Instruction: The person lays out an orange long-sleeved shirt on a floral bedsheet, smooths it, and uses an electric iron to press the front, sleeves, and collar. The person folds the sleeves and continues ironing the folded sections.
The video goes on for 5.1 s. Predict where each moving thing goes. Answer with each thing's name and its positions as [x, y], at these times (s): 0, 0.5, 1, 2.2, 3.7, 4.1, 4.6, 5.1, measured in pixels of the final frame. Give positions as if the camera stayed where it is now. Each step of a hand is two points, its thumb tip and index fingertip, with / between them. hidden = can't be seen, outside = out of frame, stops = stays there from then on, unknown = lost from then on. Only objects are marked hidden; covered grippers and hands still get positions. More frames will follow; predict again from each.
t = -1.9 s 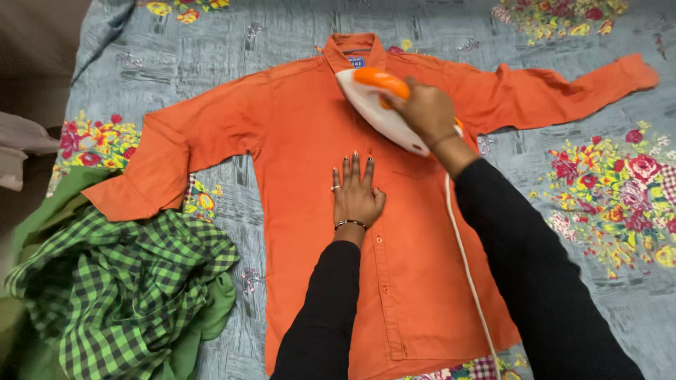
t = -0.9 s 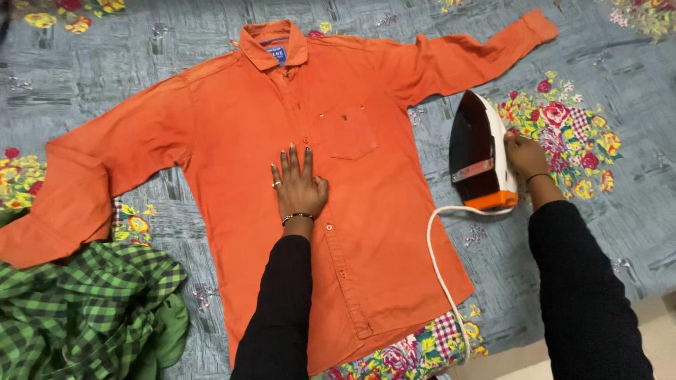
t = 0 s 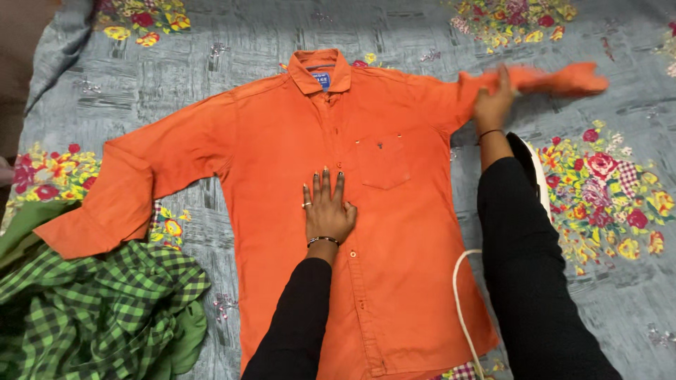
white and orange electric iron: [530, 171] [530, 171] [530, 171] [530, 171] [530, 171] [530, 171] [530, 171] [542, 261]
orange long-sleeved shirt: [346, 201] [345, 211] [345, 213] [356, 264] [355, 262] [361, 267] [348, 268] [348, 268]
left hand: [345, 205]/[337, 174] [346, 207]/[337, 177] [334, 131]/[320, 127] [250, 280]/[255, 265] [280, 343]/[257, 324] [324, 299]/[319, 266] [325, 301]/[319, 268] [317, 345]/[300, 310]
right hand: [486, 84]/[488, 77] [395, 180]/[394, 173] [390, 178]/[393, 172] [469, 294]/[490, 286] [471, 307]/[486, 307] [356, 286]/[370, 256] [550, 203]/[556, 201] [539, 214]/[536, 225]

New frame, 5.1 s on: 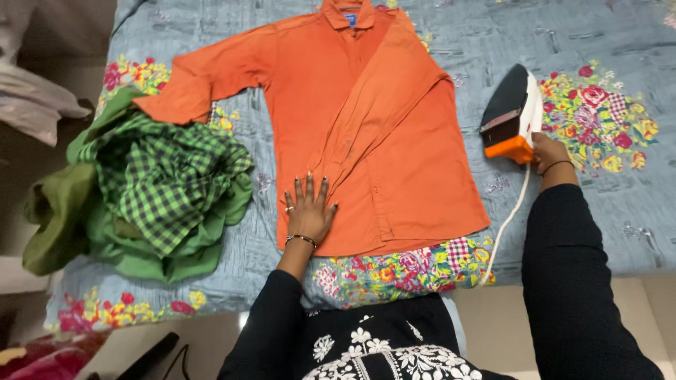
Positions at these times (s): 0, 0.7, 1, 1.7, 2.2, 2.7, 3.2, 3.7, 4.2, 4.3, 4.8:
white and orange electric iron: [512, 116] [372, 158] [320, 193] [307, 186] [301, 176] [292, 183] [295, 190] [326, 159] [331, 151] [329, 146] [342, 150]
left hand: [336, 206]/[324, 179] [317, 224]/[312, 211] [314, 229]/[312, 217] [303, 228]/[297, 209] [306, 230]/[293, 212] [300, 228]/[289, 220] [301, 229]/[283, 210] [314, 203]/[294, 188] [325, 201]/[311, 177] stops
right hand: [530, 126]/[528, 138] [384, 164]/[378, 117] [328, 194]/[305, 158] [312, 183]/[290, 149] [305, 175]/[286, 139] [300, 180]/[278, 145] [303, 188]/[283, 153] [337, 158]/[323, 119] [341, 148]/[325, 113] [340, 142]/[323, 107] [352, 148]/[340, 112]

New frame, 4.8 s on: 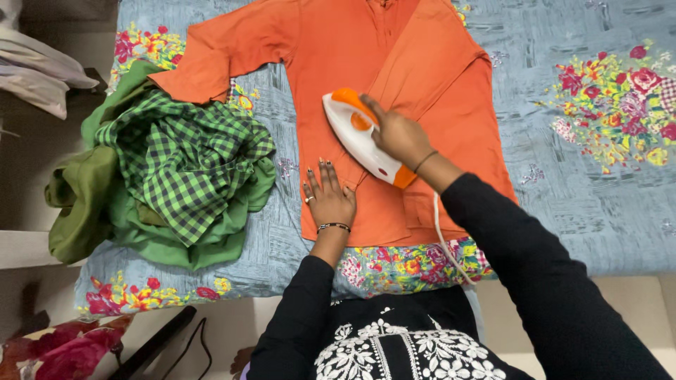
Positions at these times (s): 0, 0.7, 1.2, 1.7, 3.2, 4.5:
white and orange electric iron: [367, 137] [378, 139] [387, 139] [403, 119] [420, 114] [416, 78]
left hand: [344, 189]/[327, 164] [345, 190]/[327, 164] [352, 153]/[333, 132] [370, 152]/[356, 126] [380, 150]/[373, 122] [395, 127]/[388, 96]
right hand: [378, 135]/[366, 95] [394, 134]/[377, 98] [396, 139]/[375, 105] [418, 116]/[409, 76] [429, 110]/[429, 69] [432, 81]/[430, 42]

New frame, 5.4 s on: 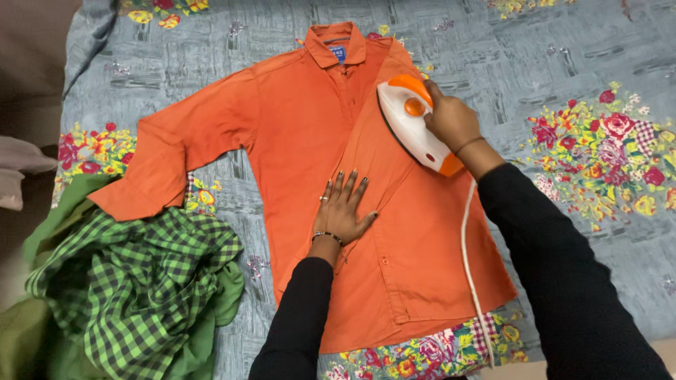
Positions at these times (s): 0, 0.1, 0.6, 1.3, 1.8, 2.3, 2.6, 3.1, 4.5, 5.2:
white and orange electric iron: [418, 123] [414, 110] [411, 104] [410, 97] [411, 82] [420, 93] [419, 86] [420, 81] [529, 149] [528, 199]
left hand: [375, 213]/[364, 176] [375, 213]/[363, 177] [374, 212]/[361, 177] [372, 213]/[361, 177] [372, 215]/[360, 179] [373, 217]/[361, 181] [372, 217]/[361, 181] [372, 213]/[362, 176] [372, 212]/[361, 175] [348, 274]/[344, 246]
right hand: [432, 115]/[429, 81] [431, 99]/[427, 66] [426, 87]/[426, 58] [424, 83]/[429, 55] [424, 67]/[427, 39] [435, 79]/[437, 52] [432, 73]/[435, 44] [434, 67]/[435, 40] [547, 141]/[550, 122] [558, 198]/[573, 194]

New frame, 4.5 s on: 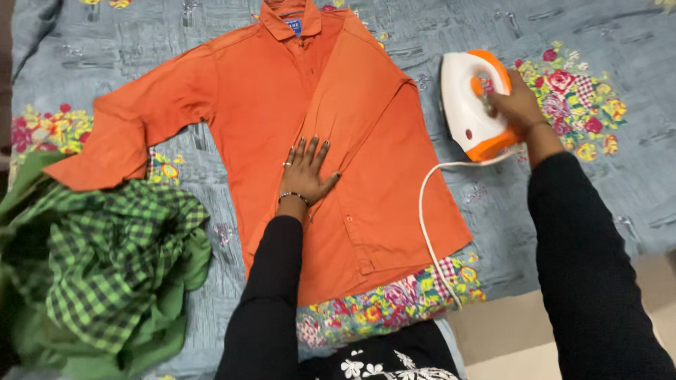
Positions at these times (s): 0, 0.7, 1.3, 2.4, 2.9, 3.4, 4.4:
white and orange electric iron: [477, 106] [483, 153] [488, 158] stops
orange long-sleeved shirt: [333, 151] [333, 151] [333, 151] [332, 158] [335, 163] [334, 159] [335, 165]
left hand: [338, 175]/[325, 142] [320, 233]/[314, 208] [303, 233]/[308, 215] [157, 156]/[136, 150] [322, 189]/[326, 178] [346, 207]/[339, 182] [349, 207]/[343, 185]
right hand: [492, 96]/[493, 79] [507, 149]/[520, 144] [334, 188]/[344, 166] [328, 188]/[339, 164] [336, 190]/[344, 169] [333, 184]/[326, 168] [394, 206]/[415, 197]

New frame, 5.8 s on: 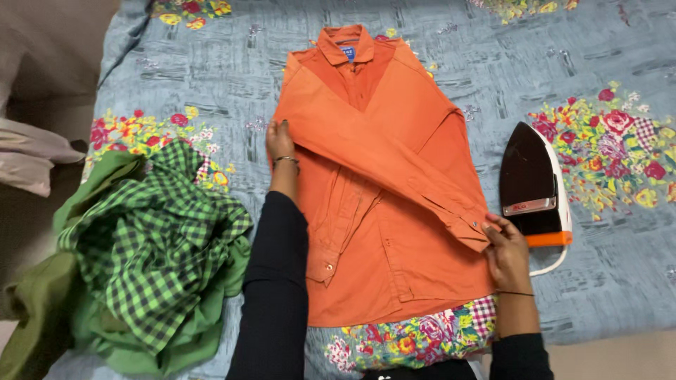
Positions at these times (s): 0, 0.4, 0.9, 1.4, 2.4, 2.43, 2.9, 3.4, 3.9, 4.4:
left hand: [285, 116]/[274, 112] [299, 130]/[276, 125] [392, 183]/[376, 151] [393, 185]/[376, 154] [482, 245]/[480, 234] [485, 246]/[482, 238] [504, 261]/[495, 234] [421, 199]/[405, 173] [354, 128]/[341, 109] [338, 101]/[322, 80]
right hand: [486, 225]/[488, 217] [474, 228]/[480, 216] [415, 239]/[423, 209] [443, 252]/[438, 236] [566, 196]/[567, 202] [566, 197]/[567, 202] [561, 197]/[559, 203] [598, 206]/[612, 206] [421, 217]/[424, 193] [402, 224]/[412, 190]

